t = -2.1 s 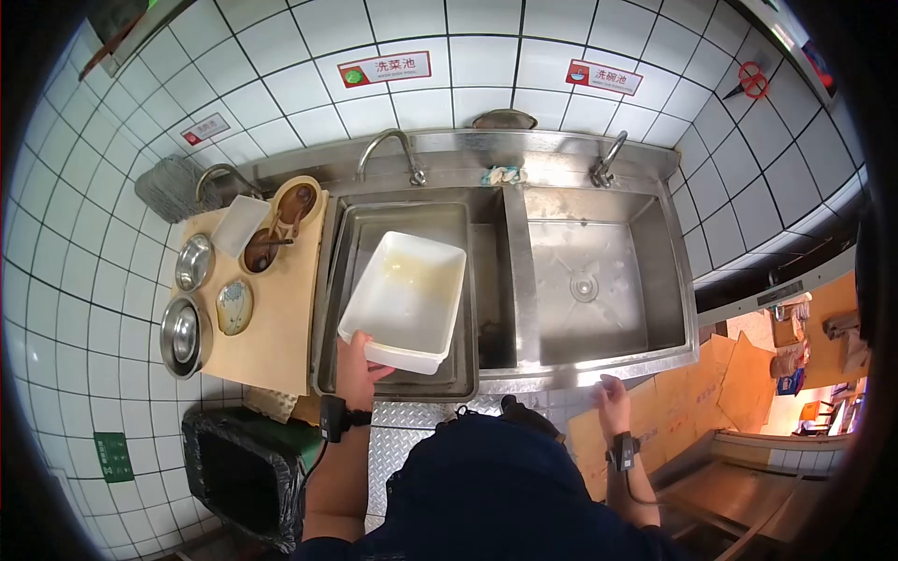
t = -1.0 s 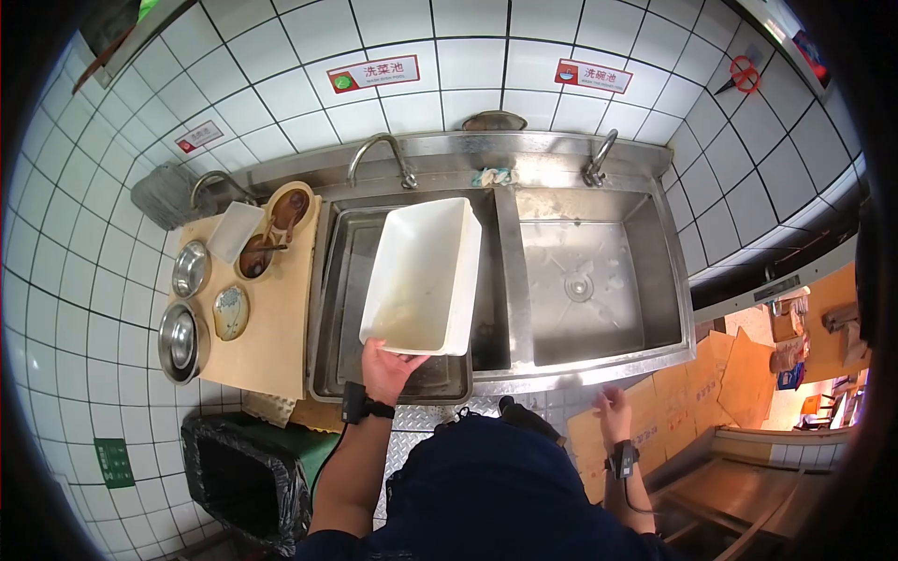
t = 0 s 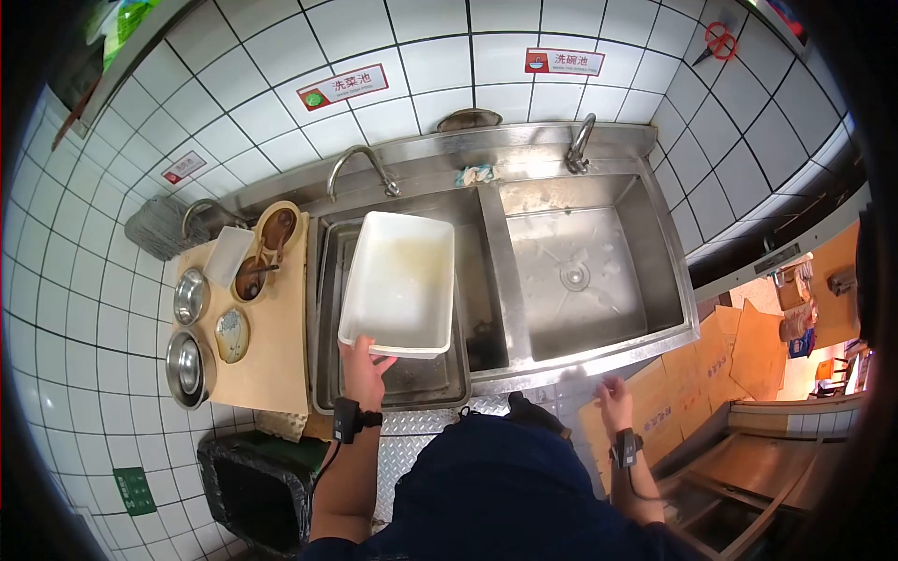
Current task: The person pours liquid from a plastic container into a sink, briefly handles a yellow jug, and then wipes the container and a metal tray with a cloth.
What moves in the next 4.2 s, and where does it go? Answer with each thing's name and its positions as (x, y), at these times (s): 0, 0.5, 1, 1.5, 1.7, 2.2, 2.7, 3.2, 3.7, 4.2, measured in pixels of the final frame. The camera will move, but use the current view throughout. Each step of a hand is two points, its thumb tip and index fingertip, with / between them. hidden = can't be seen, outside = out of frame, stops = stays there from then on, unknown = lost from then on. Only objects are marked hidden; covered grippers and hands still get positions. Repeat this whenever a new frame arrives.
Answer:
white rectangular plastic container: (400, 283) (398, 272) (402, 270) (407, 292) (406, 296) (407, 276) (400, 280) (406, 292) (413, 269) (448, 246)
left hand: (369, 337)/(366, 325) (368, 337)/(347, 319) (371, 338)/(348, 317) (375, 338)/(366, 327) (371, 344)/(371, 334) (374, 344)/(393, 321) (355, 338)/(365, 321) (358, 319)/(348, 306) (379, 268)/(344, 257) (442, 257)/(401, 225)

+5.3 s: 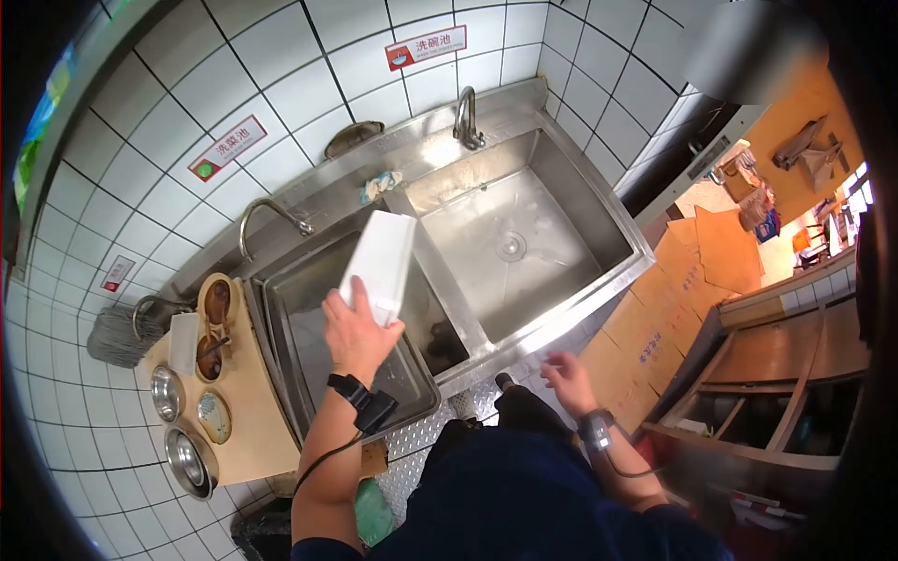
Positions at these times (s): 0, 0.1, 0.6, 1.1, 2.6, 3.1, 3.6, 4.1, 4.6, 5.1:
white rectangular plastic container: (379, 265) (362, 279) (566, 316) (628, 383) (550, 335) (550, 332) (555, 332) (552, 332) (552, 331) (558, 348)
left hand: (389, 321)/(353, 278) (366, 315)/(322, 286) (496, 366)/(487, 336) (582, 385)/(577, 386) (526, 298)/(523, 298) (522, 296)/(519, 297) (524, 297)/(521, 297) (522, 297)/(519, 297) (521, 298)/(518, 298) (534, 332)/(524, 334)
right hand: (542, 366)/(546, 355) (549, 380)/(553, 369) (607, 396)/(595, 356) (637, 412)/(642, 398) (552, 364)/(564, 350) (552, 361)/(565, 347) (556, 361)/(569, 347) (554, 363)/(566, 348) (554, 361)/(567, 346) (569, 378)/(577, 365)

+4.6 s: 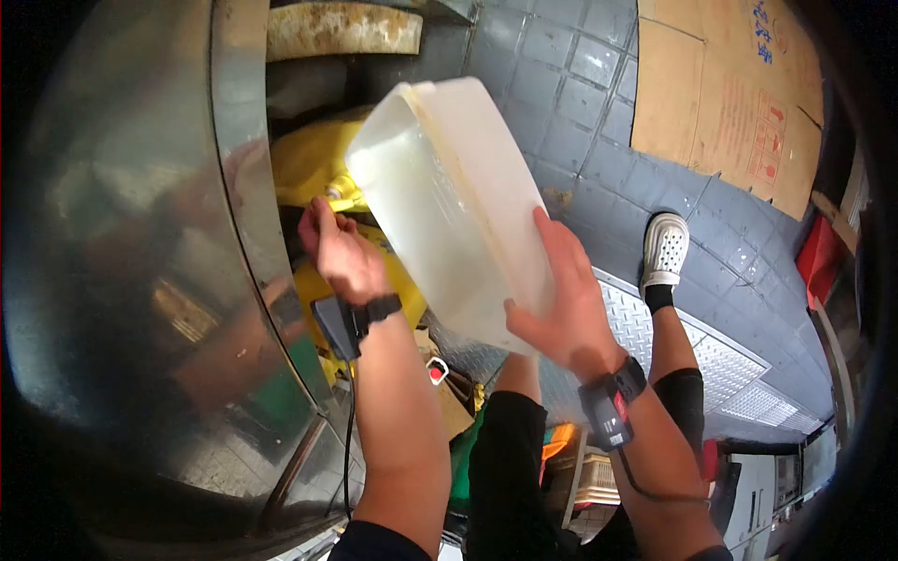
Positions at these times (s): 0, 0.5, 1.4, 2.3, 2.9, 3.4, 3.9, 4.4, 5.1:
white rectangular plastic container: (450, 210) (513, 246) outside (303, 551) (315, 542) (287, 533) (231, 536) (217, 541) (197, 523)
small white and blue dishcloth: (113, 365) (113, 365) (113, 365) (113, 365) (184, 409) (190, 488) (183, 550) (178, 485) (193, 465)
left hand: (318, 202)/(319, 203) (363, 322)/(377, 302) outside outside outside outside/(327, 560) outside/(275, 542) (246, 555)/(246, 521) (234, 545)/(226, 510)
right hand: (516, 305)/(542, 211) (594, 334)/(617, 245) outside (129, 421)/(114, 409) (186, 408)/(186, 406) (185, 488)/(185, 482) (187, 552)/(178, 548) (191, 502)/(187, 484) (175, 458)/(174, 445)

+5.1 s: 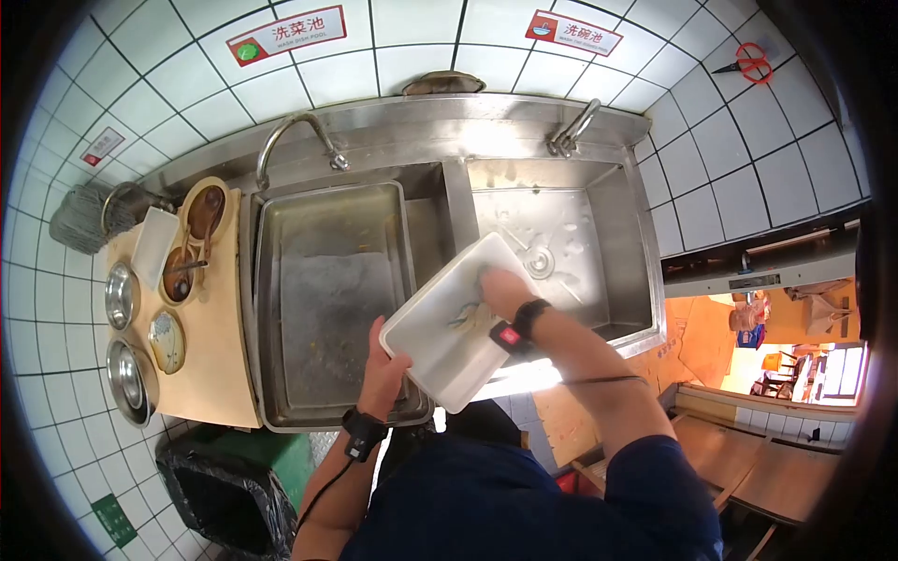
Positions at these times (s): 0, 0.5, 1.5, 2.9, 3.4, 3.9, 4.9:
white rectangular plastic container: (456, 321) (452, 321) (448, 314) (415, 306) (406, 297) stops
small white and blue dishcloth: (473, 302) (470, 274) (387, 346) (407, 359) (429, 331) (399, 352) (404, 348)
left hand: (405, 359)/(385, 322) (396, 357)/(378, 320) (388, 352)/(377, 321) (348, 332)/(338, 302) (343, 324)/(337, 299) (339, 321)/(337, 299) (340, 314)/(339, 294)
right hand: (486, 292)/(486, 287) (477, 300)/(476, 289) (406, 363)/(398, 362) (424, 357)/(420, 362) (475, 325)/(454, 323) (412, 390)/(390, 375) (425, 378)/(413, 366)

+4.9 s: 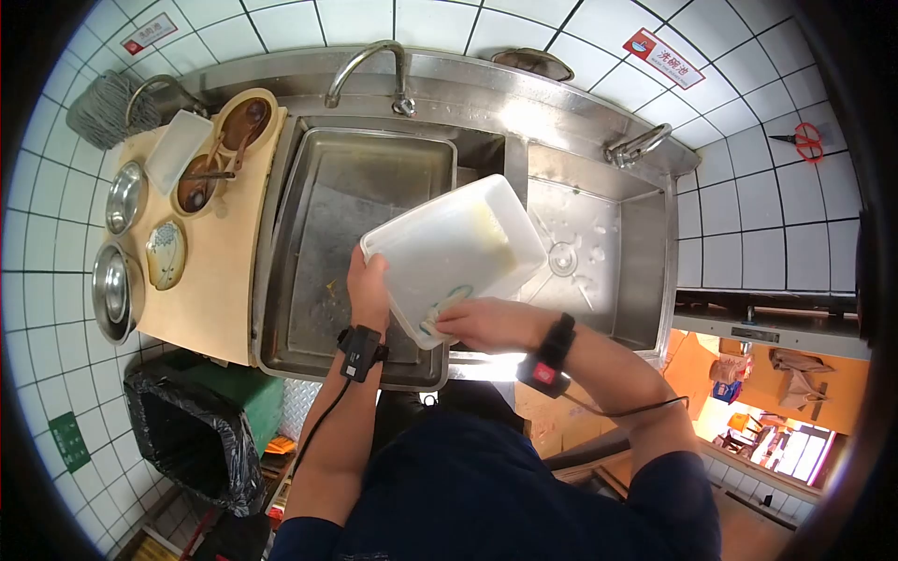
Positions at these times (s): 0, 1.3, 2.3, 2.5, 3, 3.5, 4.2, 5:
white rectangular plastic container: (452, 258) (440, 266) (437, 240) (425, 237) (417, 248) (426, 253) (427, 250) (409, 250)
small white and blue dishcloth: (443, 310) (454, 316) (481, 292) (456, 294) (469, 295) (451, 270) (448, 313) (461, 317)
left hand: (380, 260)/(381, 238) (381, 297)/(372, 264) (400, 278)/(354, 277) (424, 276)/(379, 275) (396, 279)/(368, 247) (400, 288)/(378, 247) (395, 283)/(376, 242) (374, 272)/(362, 240)
right hand: (457, 346)/(447, 331) (458, 346)/(453, 337) (491, 322)/(490, 309) (450, 333)/(452, 315) (509, 302)/(503, 295) (455, 258)/(451, 249) (466, 306)/(457, 302) (488, 324)/(477, 316)

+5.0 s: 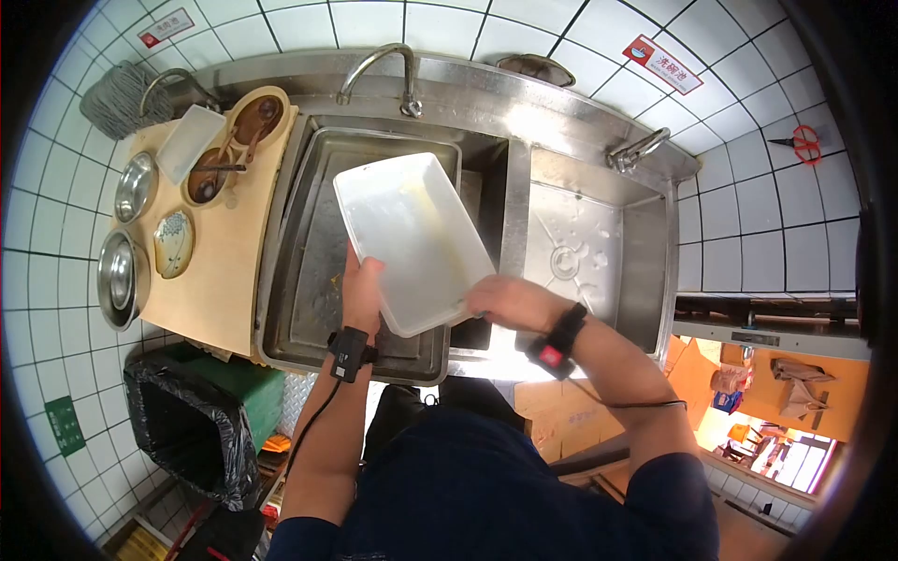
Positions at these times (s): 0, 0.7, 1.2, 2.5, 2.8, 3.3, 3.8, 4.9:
white rectangular plastic container: (413, 244) (413, 243) (483, 243) (454, 244) (455, 247) (445, 252) (456, 253) (426, 234)
small white and blue dishcloth: (462, 310) (467, 307) (494, 333) hidden (438, 318) (522, 272) hidden (453, 298)
left hand: (379, 264)/(367, 233) (365, 255)/(367, 233) (445, 245)/(450, 223) (394, 265)/(382, 232) (389, 263)/(380, 231) (377, 264)/(374, 234) (389, 272)/(380, 229) (421, 270)/(376, 269)
right hand: (488, 318)/(478, 309) (484, 320)/(473, 307) (505, 348)/(495, 330) (502, 297)/(492, 288) (453, 327)/(449, 321) (532, 279)/(530, 276) (435, 343)/(422, 332) (461, 315)/(458, 303)

